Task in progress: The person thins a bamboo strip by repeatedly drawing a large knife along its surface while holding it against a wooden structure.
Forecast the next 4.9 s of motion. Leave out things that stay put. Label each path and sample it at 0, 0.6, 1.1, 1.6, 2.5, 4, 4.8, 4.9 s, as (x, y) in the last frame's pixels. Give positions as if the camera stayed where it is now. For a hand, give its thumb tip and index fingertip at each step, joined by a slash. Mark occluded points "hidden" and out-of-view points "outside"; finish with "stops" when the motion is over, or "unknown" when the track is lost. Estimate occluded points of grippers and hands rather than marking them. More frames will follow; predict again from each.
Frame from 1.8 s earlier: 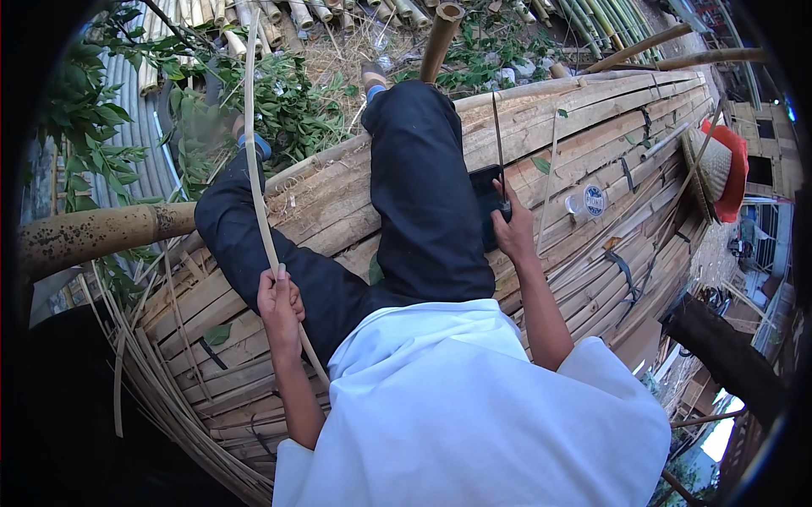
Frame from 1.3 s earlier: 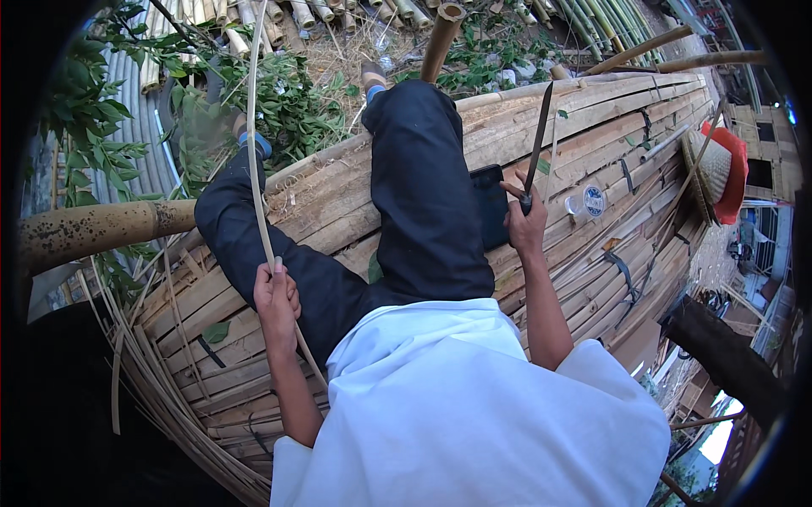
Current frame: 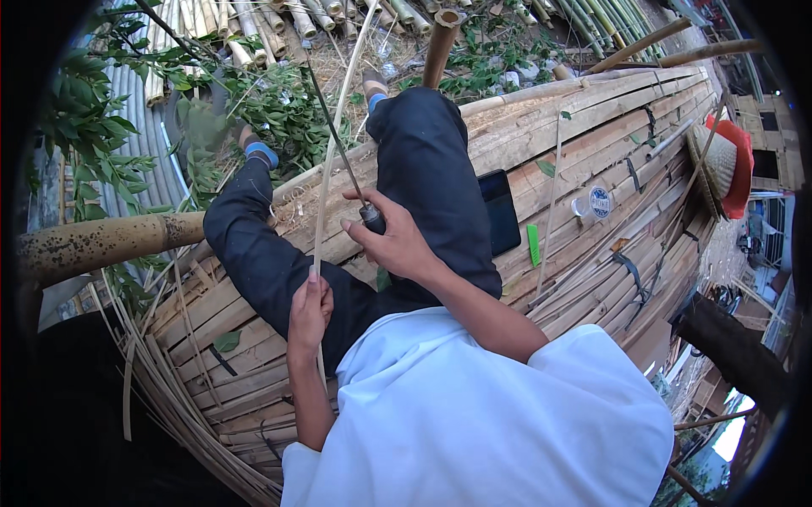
thin bamboo strip: (321, 209) (339, 202) (335, 201) (304, 217) (306, 226) (308, 202) (311, 209) (313, 211)
large knife with dark handle: (343, 155) (360, 133) (365, 128) (295, 213) (306, 220) (303, 163) (306, 215) (308, 250)
left hand: (311, 267)/(324, 293) (317, 286)/(336, 317) (318, 300)/(336, 313) (310, 245)/(317, 257) (311, 251)/(313, 259) (311, 274)/(327, 290) (313, 283)/(321, 295) (314, 277)/(323, 289)
right hand: (347, 224)/(346, 193) (342, 186)/(344, 191) (337, 171)/(344, 181) (341, 221)/(361, 213) (356, 194)/(362, 183) (352, 150)/(362, 139) (355, 199)/(357, 185) (356, 231)/(356, 217)

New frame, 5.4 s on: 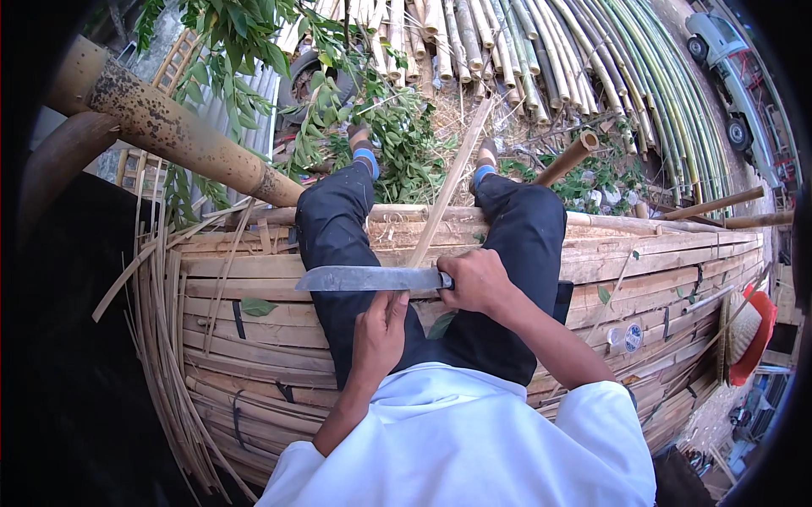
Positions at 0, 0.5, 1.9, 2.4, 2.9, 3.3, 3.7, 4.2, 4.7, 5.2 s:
thin bamboo strip: (416, 257) (410, 258) (386, 235) (401, 241) (395, 247) (388, 238) (391, 226) (392, 236) (403, 229) (400, 234)
large knife with dark handle: (396, 279) (434, 176) (492, 118) (478, 84) (509, 110) (492, 138) (399, 204) (392, 209) (419, 176) (399, 212)
left hand: (404, 289)/(399, 297) (391, 311)/(387, 329) (371, 280)/(372, 301) (384, 282)/(383, 305) (382, 276)/(382, 300) (384, 251)/(391, 263) (383, 239)/(394, 256) (392, 241)/(399, 245) (397, 248)/(407, 245) (399, 245)/(405, 236)
right hand: (444, 281)/(448, 271) (468, 214)/(473, 214) (486, 138)/(491, 150) (458, 97)/(458, 110) (489, 98)/(488, 118) (472, 160)/(476, 152) (429, 222)/(437, 216) (419, 230)/(428, 217) (433, 187)/(431, 208) (416, 219)/(415, 229)

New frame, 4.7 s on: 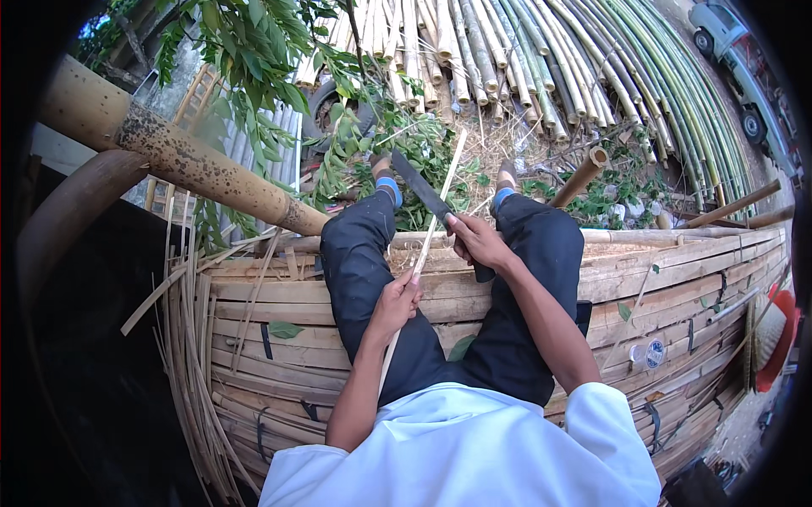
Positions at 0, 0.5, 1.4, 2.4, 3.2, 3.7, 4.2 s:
thin bamboo strip: (422, 257) (420, 262) (423, 270) (405, 268) (424, 249) stops
large knife with dark handle: (435, 205) (417, 241) (460, 198) (482, 184) (472, 176) (472, 176) (453, 197)
left hand: (416, 275)/(427, 272) (419, 273)/(425, 263) (408, 309)/(409, 296) (369, 320)/(371, 319) (383, 307)/(384, 307) (387, 306)/(388, 306) (389, 309)/(389, 305)
right hand: (449, 215)/(449, 235) (434, 247)/(434, 256) (446, 215)/(454, 231) (490, 201)/(483, 221) (479, 203)/(482, 216) (478, 200)/(480, 213) (473, 206)/(478, 218)

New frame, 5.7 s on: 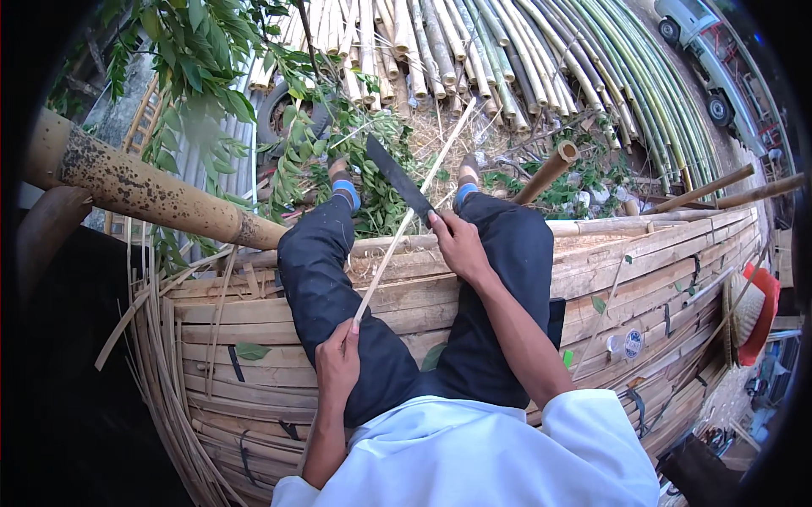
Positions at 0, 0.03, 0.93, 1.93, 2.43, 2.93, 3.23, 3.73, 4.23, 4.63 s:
thin bamboo strip: (387, 260) (389, 259) (396, 253) (400, 244) (396, 245) (390, 234) (391, 240) (397, 249) (403, 247) (421, 264)
large knife with dark handle: (414, 196) (422, 191) (430, 184) (420, 191) (434, 175) (380, 254) (396, 223) (403, 215) (432, 191) (463, 187)
left hand: (357, 322)/(355, 318) (358, 321)/(356, 318) (359, 319)/(358, 315) (357, 328)/(364, 346) (357, 321)/(364, 342) (353, 322)/(358, 348) (357, 324)/(360, 351) (360, 334)/(364, 361) (361, 345)/(365, 368) (372, 354)/(369, 369)
right hand: (434, 215)/(441, 227) (438, 210)/(444, 222) (441, 208)/(444, 225) (439, 211)/(441, 229) (438, 210)/(442, 220) (412, 262)/(416, 251) (427, 243)/(433, 236) (428, 238)/(434, 234) (431, 219)/(435, 229) (439, 210)/(431, 225)

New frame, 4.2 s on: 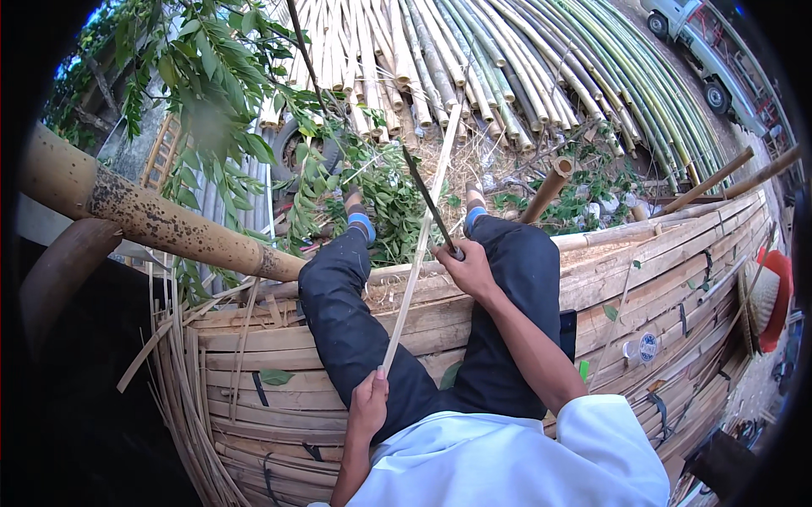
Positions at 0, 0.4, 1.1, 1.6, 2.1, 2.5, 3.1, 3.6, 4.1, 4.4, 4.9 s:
thin bamboo strip: (414, 273) (430, 287) (409, 283) (409, 284) (395, 287) (393, 299) (376, 319) (390, 299) (389, 294) (384, 293) (401, 311)
large knife with dark handle: (436, 218) (465, 212) (391, 288) (399, 298) (394, 291) (422, 230) (455, 171) (383, 299) (382, 308) (394, 275) (405, 293)
left hand: (378, 367)/(384, 389) (389, 374)/(387, 389) (402, 321)/(405, 333) (398, 338)/(400, 351) (387, 338)/(392, 352) (384, 354)/(389, 367) (369, 373)/(376, 385) (382, 354)/(383, 366) (382, 355)/(382, 364) (378, 357)/(379, 367) (390, 373)/(389, 384)
right hand: (437, 245)/(443, 253) (444, 235)/(437, 250) (416, 305)/(439, 291) (419, 308)/(451, 290) (419, 293)/(447, 274) (445, 239)/(477, 232) (470, 185)/(491, 196) (406, 305)/(436, 297) (407, 317)/(443, 298) (421, 281)/(459, 267) (432, 275)/(466, 265)

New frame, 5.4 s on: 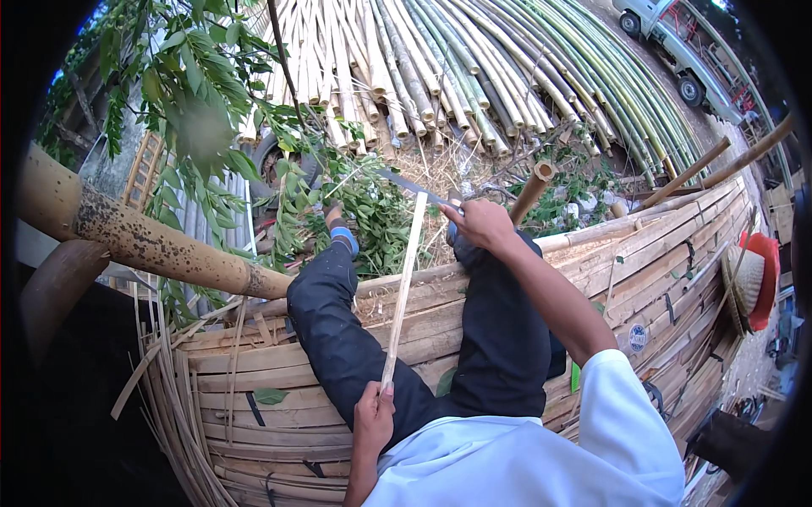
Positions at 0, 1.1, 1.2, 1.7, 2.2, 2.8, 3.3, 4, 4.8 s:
thin bamboo strip: (397, 323) (391, 311) (393, 309) (392, 318) (389, 312) (393, 328) (393, 335) (380, 327) (400, 323)
large knife with dark handle: (431, 198) (376, 328) (379, 323) (397, 301) (389, 323) (396, 295) (407, 263) (427, 216) (391, 336)
left hand: (387, 382)/(389, 394) (376, 354)/(387, 385) (377, 355)/(387, 386) (377, 361)/(386, 390) (376, 358)/(387, 390) (378, 380)/(386, 412) (380, 374)/(385, 401) (370, 362)/(388, 381) (396, 357)/(393, 380)
right hand: (436, 211)/(466, 223) (408, 332)/(431, 310) (411, 329)/(436, 309) (421, 313)/(457, 302) (416, 328)/(447, 306) (430, 293)/(459, 279) (436, 255)/(454, 249) (418, 243)/(420, 249) (432, 326)/(432, 315)

